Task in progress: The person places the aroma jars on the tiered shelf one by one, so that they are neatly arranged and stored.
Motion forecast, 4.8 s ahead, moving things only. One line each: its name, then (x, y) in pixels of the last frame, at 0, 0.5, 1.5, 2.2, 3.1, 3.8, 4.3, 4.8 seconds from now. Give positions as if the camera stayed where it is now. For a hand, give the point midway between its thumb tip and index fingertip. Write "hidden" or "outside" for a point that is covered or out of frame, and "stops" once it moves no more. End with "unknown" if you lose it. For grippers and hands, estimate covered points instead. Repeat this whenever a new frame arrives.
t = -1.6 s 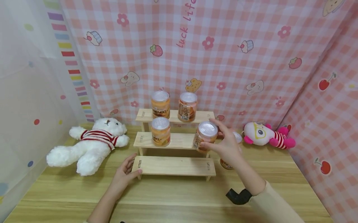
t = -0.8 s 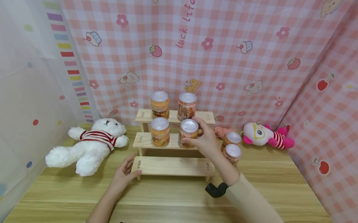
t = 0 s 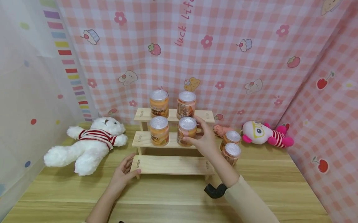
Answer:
peach aroma jar with silver lid: (231, 154) (231, 154) (231, 154) (229, 155) (232, 154) (225, 155) (205, 157) (183, 159)
right hand: (187, 126) (204, 137) (231, 149) (230, 151) (233, 150) (226, 151) (206, 153) (184, 154)

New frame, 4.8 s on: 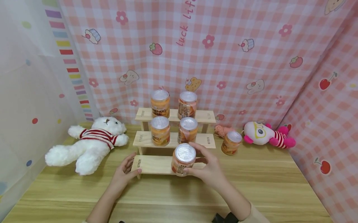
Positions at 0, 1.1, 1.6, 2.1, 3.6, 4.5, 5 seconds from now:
peach aroma jar with silver lid: (183, 159) (161, 159) stops
right hand: (185, 154) (162, 154) (161, 153) (171, 156) (232, 140) stops

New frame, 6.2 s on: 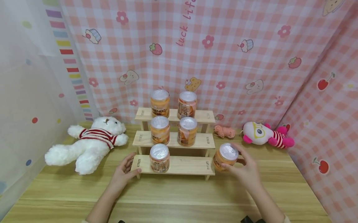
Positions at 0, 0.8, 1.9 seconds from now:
orange aroma jar with silver lid: (225, 157) (196, 160) (186, 159)
right hand: (224, 151) (194, 155) (184, 152)

